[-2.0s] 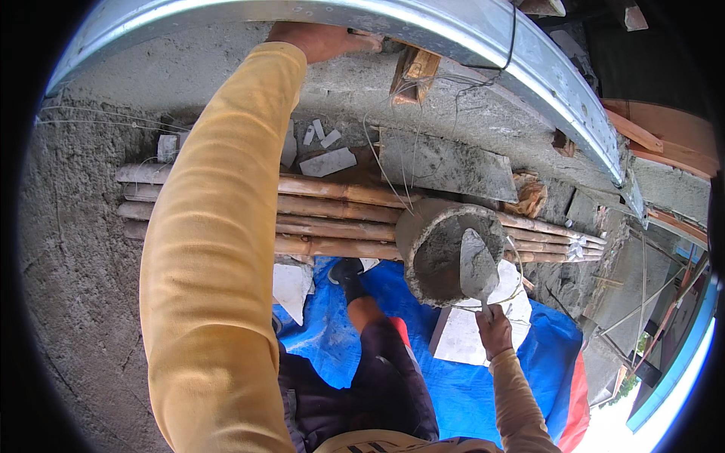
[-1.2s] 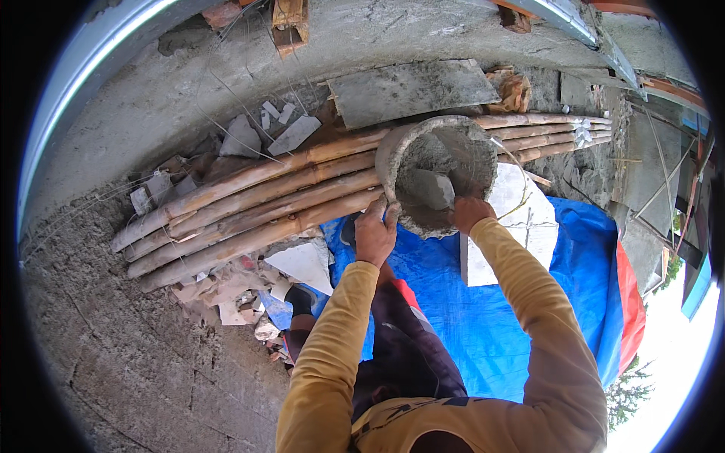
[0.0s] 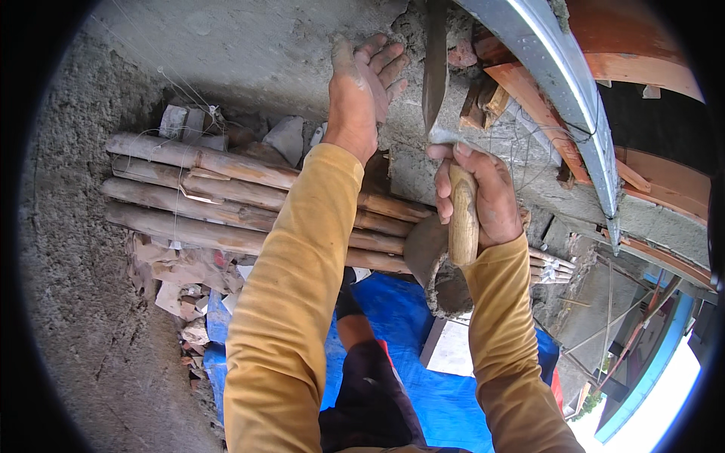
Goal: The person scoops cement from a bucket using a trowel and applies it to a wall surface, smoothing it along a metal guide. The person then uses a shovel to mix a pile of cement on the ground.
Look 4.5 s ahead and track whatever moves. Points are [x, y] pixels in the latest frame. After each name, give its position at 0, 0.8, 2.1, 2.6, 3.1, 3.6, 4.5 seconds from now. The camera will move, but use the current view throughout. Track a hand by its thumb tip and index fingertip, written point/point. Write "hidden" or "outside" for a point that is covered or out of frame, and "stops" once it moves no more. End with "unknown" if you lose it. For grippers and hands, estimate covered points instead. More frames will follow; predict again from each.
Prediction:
wooden-handled trowel: [439, 113] [467, 294] [412, 188] [447, 124] [453, 65] [453, 53] [480, 127]
left hand: [338, 41]/[386, 40] [429, 78]/[432, 57] [247, 351]/[235, 339] [255, 361]/[240, 350] [258, 361]/[242, 351] [257, 359]/[240, 349] [268, 357]/[251, 347]
right hand: [459, 150]/[433, 159] [468, 331]/[464, 330] [431, 243]/[424, 236] [475, 170]/[453, 174] [478, 92]/[458, 112] [475, 67]/[456, 86] [455, 183]/[469, 179]

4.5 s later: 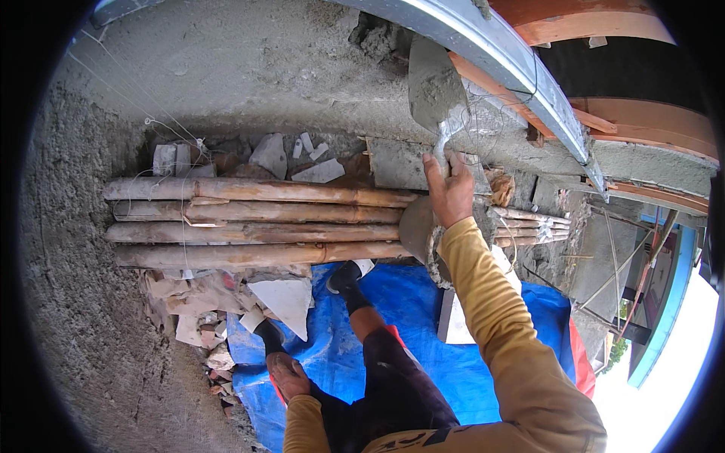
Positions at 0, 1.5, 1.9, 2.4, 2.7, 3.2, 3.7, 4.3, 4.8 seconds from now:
wooden-handled trowel: [441, 108] [462, 263] [437, 190] [420, 179] [452, 216] [476, 248] hidden hidden [440, 285]
cement bucket: [425, 236] [452, 242] [439, 237] stops
red brick piece: hidden hidden hidden hidden hidden hidden hidden [213, 335] [292, 287]
left hand: [295, 363]/[276, 357] [404, 239]/[396, 233] [316, 86]/[337, 79] [331, 44]/[347, 48] [315, 173]/[317, 164] [279, 327]/[284, 323] [233, 345]/[228, 351] [216, 326]/[201, 341] [296, 309]/[248, 281]
right hand: [429, 161]/[441, 155] [463, 295]/[462, 297] [464, 233]/[458, 234] [454, 220]/[436, 222] [454, 261]/[445, 257] [484, 264]/[486, 273] [503, 258]/[503, 255] [487, 250]/[495, 244] [287, 293]/[287, 276]

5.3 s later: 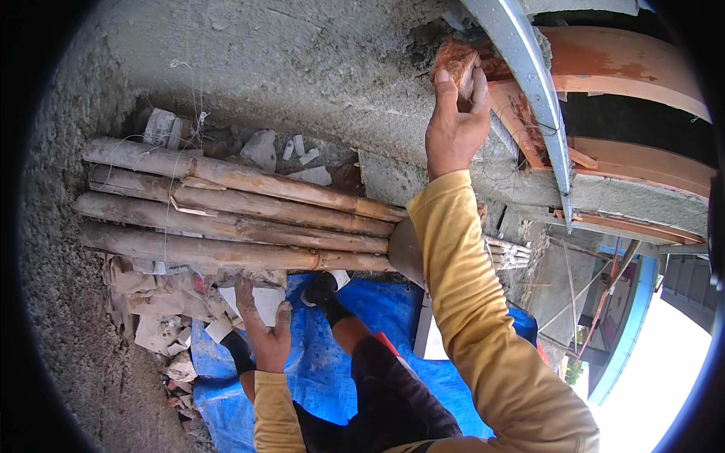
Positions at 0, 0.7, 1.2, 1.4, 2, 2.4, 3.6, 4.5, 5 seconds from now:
wooden-handled trowel: [450, 293] [450, 293] [450, 293] [450, 293] [450, 293] [431, 269] [435, 282] [479, 279] [593, 200]
cement bucket: [408, 249] [408, 249] [408, 249] [408, 249] [408, 249] [408, 249] [446, 266] [454, 262] [454, 262]
red brick piece: [455, 66] [451, 28] [448, 28] [451, 29] [446, 33] stops
left hand: [283, 308]/[242, 284] [242, 378]/[225, 369] [228, 381]/[216, 373] [228, 381]/[218, 373] [228, 374]/[218, 366] [344, 278]/[340, 266] [418, 264]/[407, 261] [365, 223]/[364, 224] [380, 97]/[370, 100]
right hand: [445, 78]/[468, 71] [441, 35]/[458, 27] [440, 31]/[458, 19] [440, 30]/[462, 19] [435, 282]/[450, 263] [437, 295]/[449, 292] [435, 301]/[433, 300] [483, 318]/[476, 312] [581, 255]/[574, 229]

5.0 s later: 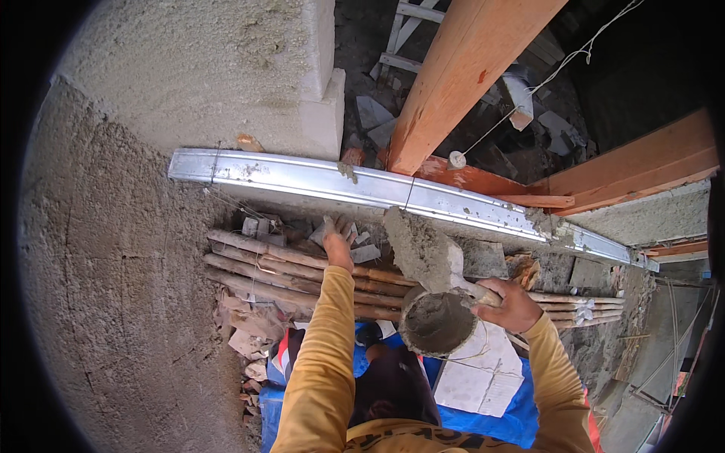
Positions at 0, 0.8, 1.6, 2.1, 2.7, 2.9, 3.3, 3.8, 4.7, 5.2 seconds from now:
wooden-handled trowel: [436, 260] [385, 179] [393, 143] [353, 133] [366, 132] [395, 143] [440, 276] [475, 308] [452, 329] [421, 331]
left hand: [325, 218]/[336, 214] [345, 191]/[352, 187] [341, 188]/[345, 187] [324, 189]/[336, 183] [324, 190]/[331, 186] [345, 199]/[339, 192] [342, 199]/[336, 184] [337, 206]/[325, 193] [412, 312]/[408, 304] [410, 317]/[405, 310]
right hand: [474, 311]/[478, 286] [428, 201]/[444, 204] [416, 211]/[433, 197] [360, 168]/[372, 171] [388, 176]/[392, 175] [425, 213]/[430, 198] [463, 338]/[465, 321] [470, 361]/[480, 348] [452, 349]/[454, 347] [419, 347]/[421, 349]

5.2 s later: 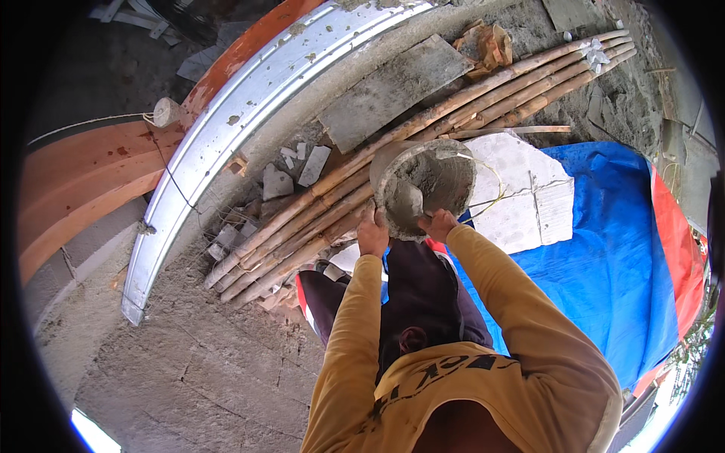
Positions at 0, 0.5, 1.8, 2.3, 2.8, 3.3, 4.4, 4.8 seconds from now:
wooden-handled trowel: [410, 206] [425, 203] [163, 214] [126, 221] [144, 183] [114, 212] [436, 182] [435, 163]
left hand: [379, 209]/[372, 203] [297, 208]/[299, 202] [218, 180]/[221, 155] [203, 185]/[206, 164] [198, 185]/[206, 162] [205, 178]/[209, 168] [288, 252]/[294, 244] [305, 292]/[309, 283]
right hand: [421, 223]/[428, 219] [450, 243]/[455, 234] [163, 224]/[191, 216] [151, 274]/[158, 225] [159, 207]/[172, 184] [131, 233]/[132, 212] [473, 198]/[476, 190] [460, 166]/[466, 162]

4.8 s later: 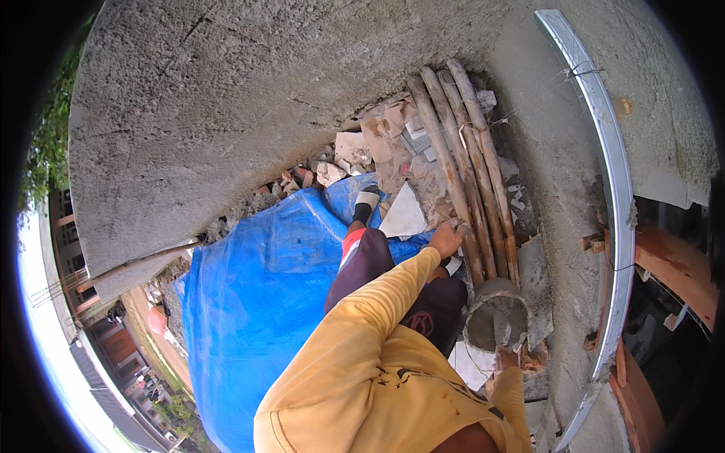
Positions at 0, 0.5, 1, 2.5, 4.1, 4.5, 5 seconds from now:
red brick piece: hidden hidden hidden [314, 199] [311, 178] [338, 148] [396, 159]
blue tarp: [255, 306] [255, 306] [255, 306] [252, 261] [245, 225] stops
left hand: [464, 226]/[460, 222] [330, 191]/[328, 193] [285, 267]/[281, 270] [319, 216]/[313, 216] [303, 184]/[303, 183] [314, 166]/[315, 163] [338, 182]/[336, 174]
right hand: [499, 350]/[498, 352] [495, 344]/[494, 349] [488, 339]/[490, 351] unknown

